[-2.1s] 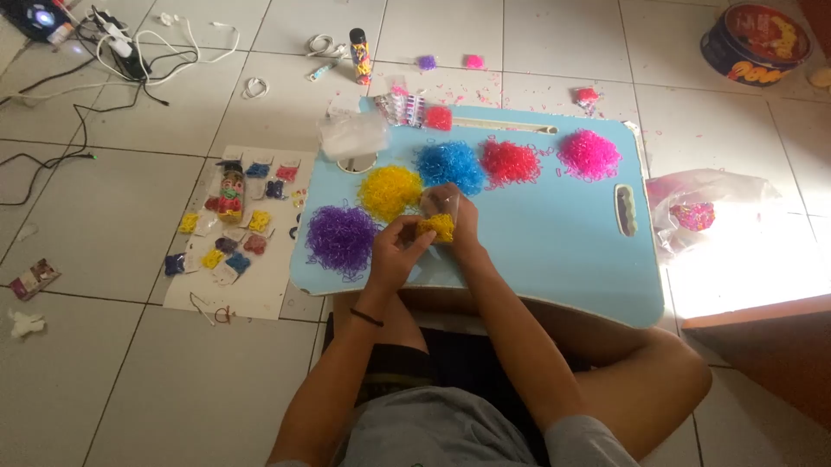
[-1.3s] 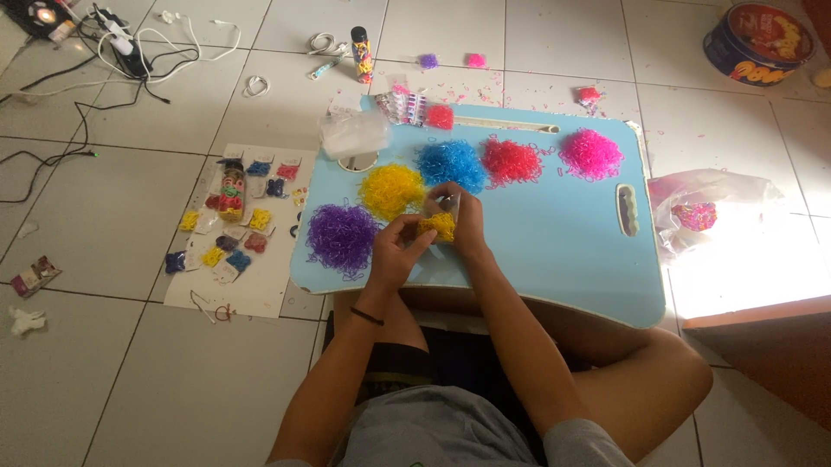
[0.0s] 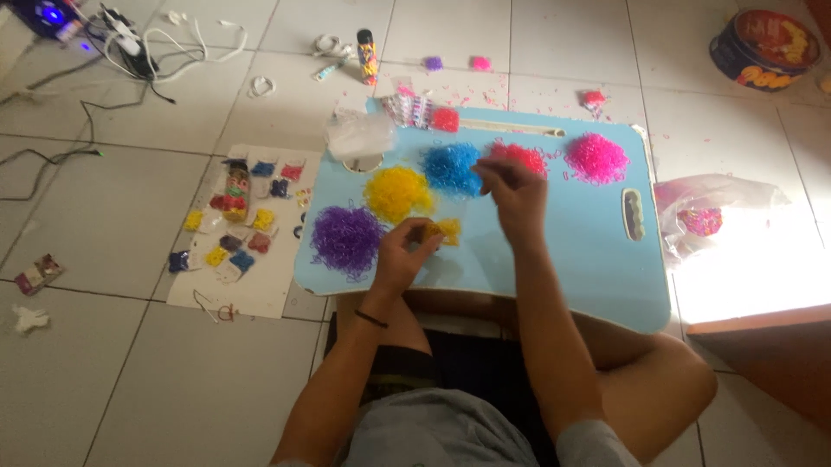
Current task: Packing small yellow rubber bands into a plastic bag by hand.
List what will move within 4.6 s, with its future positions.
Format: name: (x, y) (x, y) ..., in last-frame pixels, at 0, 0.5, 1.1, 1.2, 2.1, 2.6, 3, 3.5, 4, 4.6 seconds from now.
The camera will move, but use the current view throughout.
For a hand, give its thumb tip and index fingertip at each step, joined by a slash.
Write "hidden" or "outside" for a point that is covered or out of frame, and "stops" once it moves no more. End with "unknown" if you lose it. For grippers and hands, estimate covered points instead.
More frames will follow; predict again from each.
small clear plastic bag of yellow rubber bands: (447, 228) (450, 232) (440, 220) (429, 217) (428, 223) (438, 227) (439, 228) (438, 228) (439, 226) (445, 230)
left hand: (441, 238)/(434, 227) (443, 243)/(440, 231) (433, 232)/(426, 218) (421, 229)/(413, 215) (423, 234)/(414, 222) (431, 236)/(427, 227) (431, 236)/(426, 228) (429, 236)/(428, 228) (432, 237)/(428, 228) (433, 243)/(430, 231)
right hand: (479, 169)/(479, 162) (470, 208)/(460, 203) (490, 194)/(474, 182) (470, 222)/(455, 215) (433, 196)/(431, 191) (425, 214)/(434, 206) (424, 206)/(433, 204) (437, 201)/(433, 194) (448, 187)/(444, 182) (473, 199)/(461, 188)

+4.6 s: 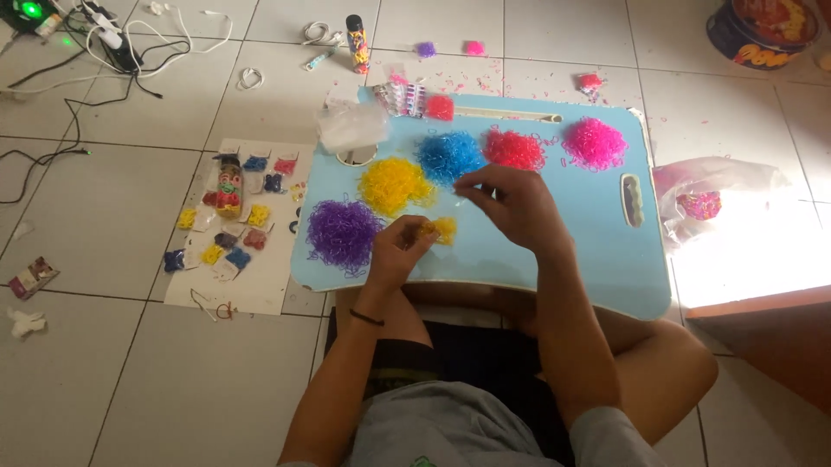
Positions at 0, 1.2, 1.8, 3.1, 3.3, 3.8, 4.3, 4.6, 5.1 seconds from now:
right hand: (471, 193)/(458, 183) (456, 215)/(453, 211) (452, 227)/(445, 216) (441, 245)/(443, 237) (445, 226)/(454, 185) (451, 237)/(452, 229) (453, 232)/(453, 224) (451, 234)/(450, 222) (457, 243)/(454, 232)

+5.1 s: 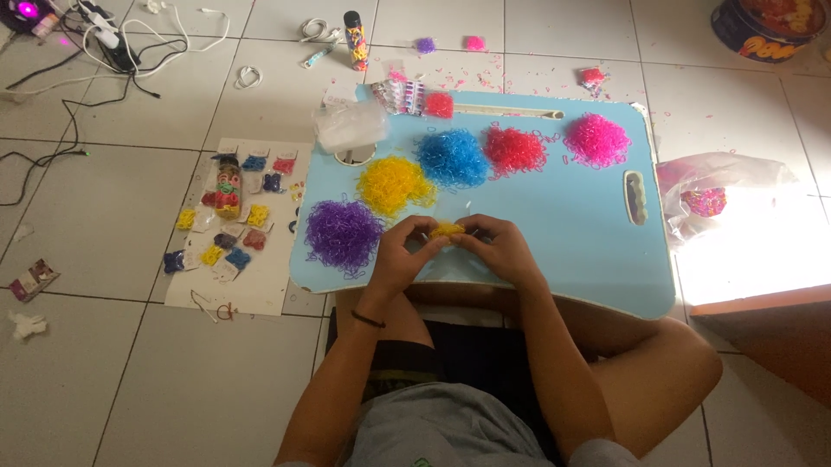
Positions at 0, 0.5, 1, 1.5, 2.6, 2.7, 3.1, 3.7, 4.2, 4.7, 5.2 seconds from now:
right hand: (457, 242)/(454, 230) (463, 245)/(460, 234) (464, 245)/(459, 234) (463, 242)/(460, 235) (465, 240)/(460, 238) (465, 240)/(460, 238) (465, 240)/(461, 239) (464, 239)/(462, 240) (464, 237)/(460, 239) (467, 236)/(465, 239) (490, 217)/(471, 228)

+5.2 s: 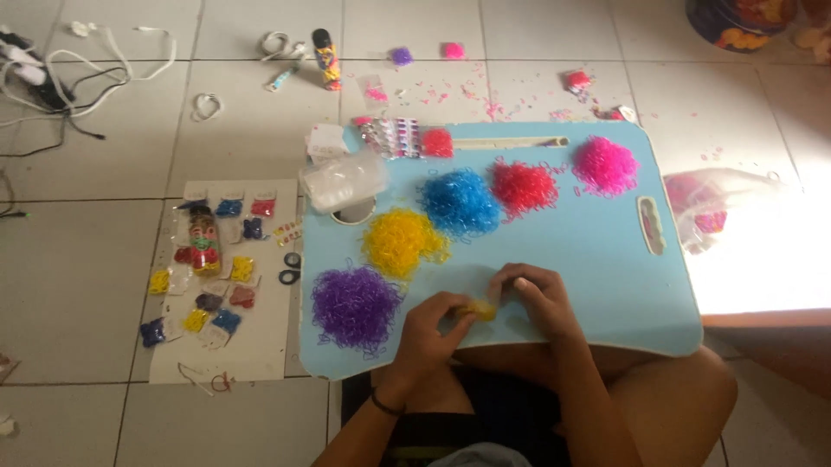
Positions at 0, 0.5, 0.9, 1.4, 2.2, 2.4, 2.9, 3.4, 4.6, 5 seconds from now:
small clear plastic bag of yellow rubber bands: (482, 306) (481, 307) (488, 308) (491, 309) (492, 306) (489, 309) (489, 311) (488, 310) (485, 320) (493, 323)
left hand: (477, 317)/(470, 306) (477, 318)/(470, 308) (484, 321)/(476, 310) (490, 323)/(484, 311) (491, 320)/(480, 304) (489, 323)/(480, 308) (487, 323)/(477, 308) (482, 326)/(475, 308) (478, 333)/(471, 315) (481, 333)/(473, 316)
right hand: (521, 280)/(498, 287) (511, 280)/(490, 288) (518, 275)/(495, 288) (517, 283)/(501, 296) (509, 285)/(495, 289) (507, 289)/(494, 292) (550, 290)/(547, 282) (722, 290)/(697, 291) (742, 363)/(735, 353) (568, 282)/(564, 283)

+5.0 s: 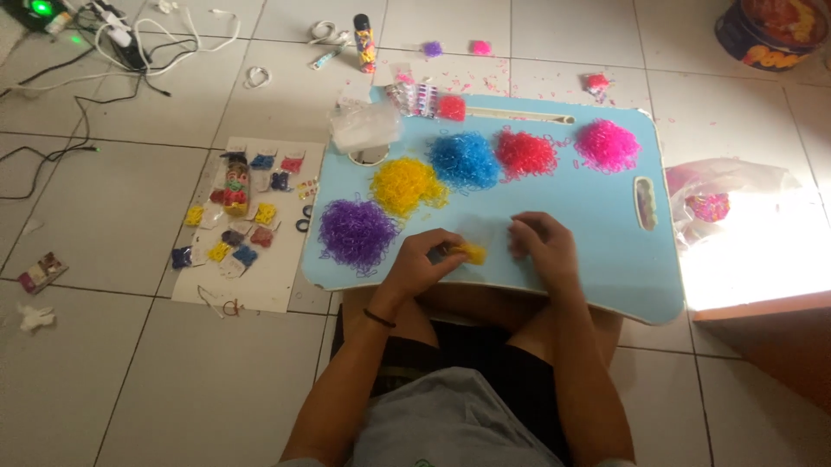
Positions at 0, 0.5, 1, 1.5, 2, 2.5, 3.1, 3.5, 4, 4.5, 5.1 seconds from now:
right hand: (546, 223)/(543, 226) (461, 197)/(463, 198) (444, 203)/(442, 198) (447, 208)/(445, 206) (443, 212)/(440, 201) (443, 207)/(445, 210) (446, 206)/(448, 207) (487, 192)/(490, 185) (479, 231)/(473, 222) (489, 237)/(478, 229) (486, 226)/(483, 220)

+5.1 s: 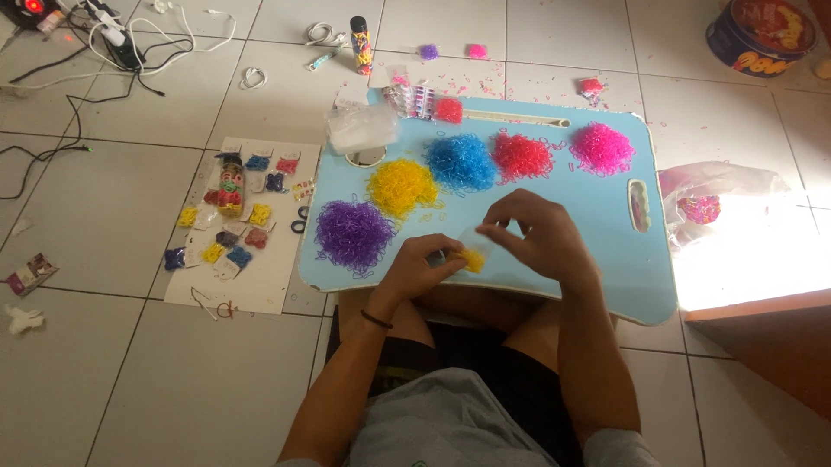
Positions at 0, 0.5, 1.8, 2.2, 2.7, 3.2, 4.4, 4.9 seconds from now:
right hand: (489, 228)/(485, 222) (432, 224)/(436, 204) (435, 210)/(431, 204) (439, 206)/(429, 197) (433, 206)/(434, 204) (448, 204)/(442, 197) (492, 241)/(480, 233) (490, 236)/(478, 230)

